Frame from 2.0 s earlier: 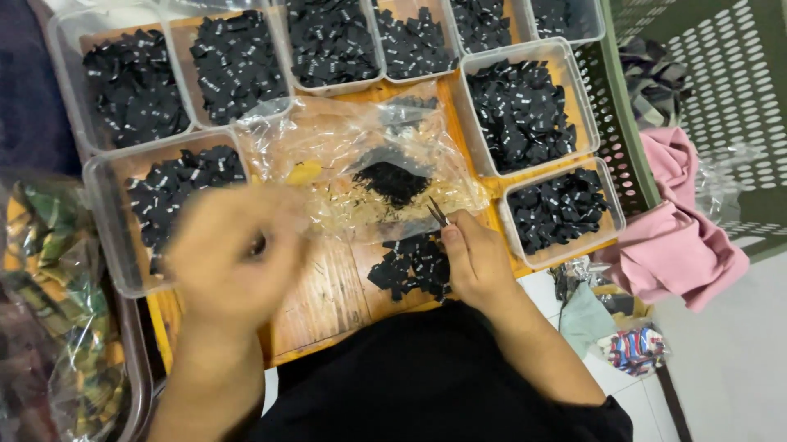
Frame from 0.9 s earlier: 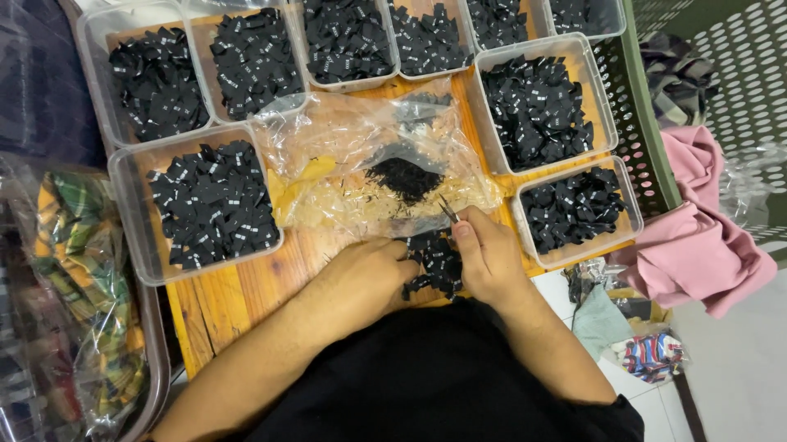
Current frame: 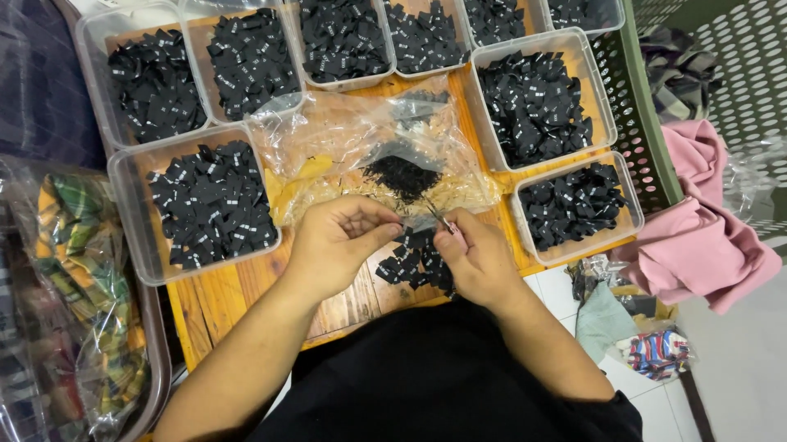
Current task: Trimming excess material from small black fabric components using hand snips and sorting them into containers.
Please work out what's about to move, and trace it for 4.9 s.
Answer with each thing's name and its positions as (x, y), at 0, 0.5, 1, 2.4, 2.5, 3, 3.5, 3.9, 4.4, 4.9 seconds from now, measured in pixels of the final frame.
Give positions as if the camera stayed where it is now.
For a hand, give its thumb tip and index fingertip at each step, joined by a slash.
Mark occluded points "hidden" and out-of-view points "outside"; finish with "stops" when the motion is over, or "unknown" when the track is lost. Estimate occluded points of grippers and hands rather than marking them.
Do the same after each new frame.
small metal hand snips: (444, 222) (445, 229) (446, 227) (414, 217) (413, 217) (410, 215) (408, 212) (420, 204) (424, 205) (432, 204)
small black fabric label: (405, 228) (407, 227) (408, 226) (400, 213) (399, 214) (399, 210) (398, 207) (397, 200) (400, 214) (398, 210)
left hand: (399, 230)/(397, 214) (401, 227)/(400, 210) (400, 229)/(401, 210) (394, 215)/(398, 206) (394, 215)/(398, 206) (394, 213)/(397, 207) (394, 210)/(398, 206) (392, 208)/(396, 190) (408, 219)/(407, 207) (388, 211)/(397, 200)
right hand: (442, 232)/(440, 235) (419, 233)/(421, 225) (424, 229)/(429, 210) (427, 224)/(420, 231) (425, 226)/(419, 230) (423, 222)/(418, 230) (423, 217)/(419, 236) (434, 210)/(429, 230) (442, 208)/(431, 232) (450, 206)/(436, 234)

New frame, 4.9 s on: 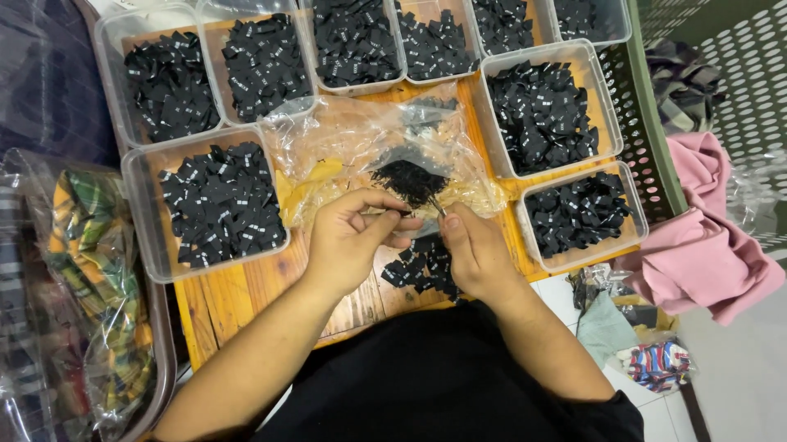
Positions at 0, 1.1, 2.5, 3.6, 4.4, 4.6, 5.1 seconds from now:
small metal hand snips: (440, 210) (416, 217) (410, 218) (410, 213) (471, 223) (481, 226) (483, 220)
small black fabric label: (407, 215) (398, 207) (400, 208) (399, 206) (395, 208) (331, 200) hidden
left hand: (397, 215)/(406, 204) (393, 208)/(391, 197) (396, 212)/(382, 191) (391, 207)/(379, 190) (386, 213)/(385, 201) (334, 202)/(331, 197) (208, 177)/(201, 172)
right hand: (458, 211)/(443, 239) (428, 226)/(422, 234) (419, 226)/(416, 239) (422, 214)/(420, 241) (486, 227)/(471, 257) (498, 231)/(476, 254) (500, 226)/(475, 250)

